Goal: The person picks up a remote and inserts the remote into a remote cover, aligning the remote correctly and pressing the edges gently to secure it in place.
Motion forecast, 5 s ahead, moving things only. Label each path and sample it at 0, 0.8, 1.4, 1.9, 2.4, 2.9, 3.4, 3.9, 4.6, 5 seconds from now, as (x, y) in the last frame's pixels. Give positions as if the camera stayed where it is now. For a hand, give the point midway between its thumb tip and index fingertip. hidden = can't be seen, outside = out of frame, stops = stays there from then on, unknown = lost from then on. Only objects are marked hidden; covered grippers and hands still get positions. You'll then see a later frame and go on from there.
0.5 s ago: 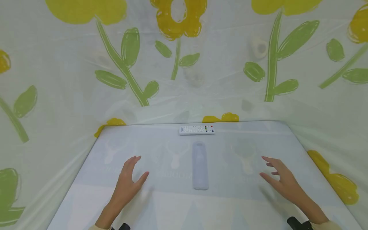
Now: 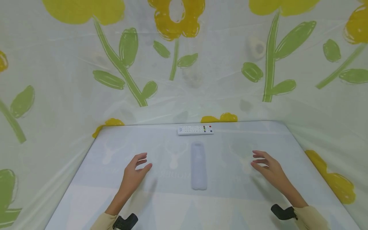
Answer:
left hand: (148, 160) (159, 147) (164, 138) (169, 133) (171, 129) (176, 128) (176, 129) (177, 126) stops
right hand: (252, 158) (237, 145) (231, 137) (223, 132) (215, 129) (211, 127) (211, 128) (212, 125) (215, 122) (216, 122)

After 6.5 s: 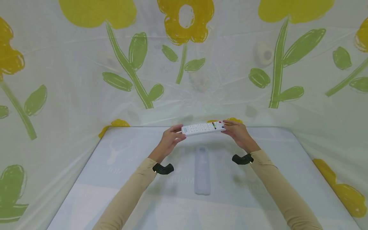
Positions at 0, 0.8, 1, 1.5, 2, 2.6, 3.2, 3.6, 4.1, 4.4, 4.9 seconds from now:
white remote control: (203, 128) (206, 127) (205, 128) (206, 129) (204, 130) (203, 137) stops
left hand: (183, 130) (191, 135) (192, 135) (194, 136) (194, 138) (196, 133) stops
right hand: (223, 123) (219, 119) (219, 118) (218, 118) (214, 119) (206, 127) (206, 130) (203, 134) stops

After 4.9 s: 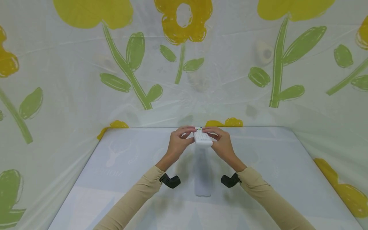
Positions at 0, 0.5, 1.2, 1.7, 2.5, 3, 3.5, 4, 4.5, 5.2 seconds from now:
white remote control: (201, 136) (202, 135) (202, 131) (204, 129) (204, 128) (204, 129) (205, 130) (205, 130) (205, 132) (206, 135)

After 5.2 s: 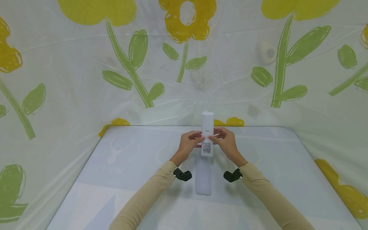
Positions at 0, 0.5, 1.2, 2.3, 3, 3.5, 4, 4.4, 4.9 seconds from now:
white remote control: (208, 134) (207, 137) (205, 139) (205, 140) (205, 140) (202, 140) stops
left hand: (203, 135) (202, 138) (201, 140) (200, 141) (200, 141) (197, 141) stops
right hand: (209, 133) (209, 135) (207, 138) (208, 142) (206, 149) (206, 157) stops

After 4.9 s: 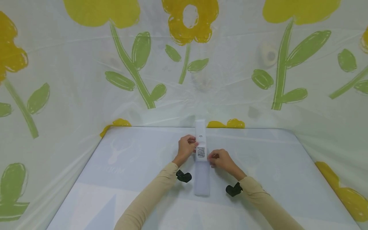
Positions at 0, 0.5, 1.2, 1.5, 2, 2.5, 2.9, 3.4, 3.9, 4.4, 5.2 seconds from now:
white remote control: (201, 140) (202, 140) (206, 138) (208, 134) (209, 132) (208, 131) (206, 130) stops
translucent remote cover: (202, 171) (203, 171) (204, 169) (205, 166) (206, 165) (204, 164) (205, 163) (204, 163) stops
left hand: (197, 142) (198, 143) (197, 147) (198, 145) (200, 142) (199, 140) (200, 135) (200, 133) (199, 132) (198, 132) (197, 134)
right hand: (208, 160) (206, 148) (208, 144) (210, 139) (212, 134) (211, 133) (209, 132) (209, 131) (210, 134) (208, 136) (207, 136)

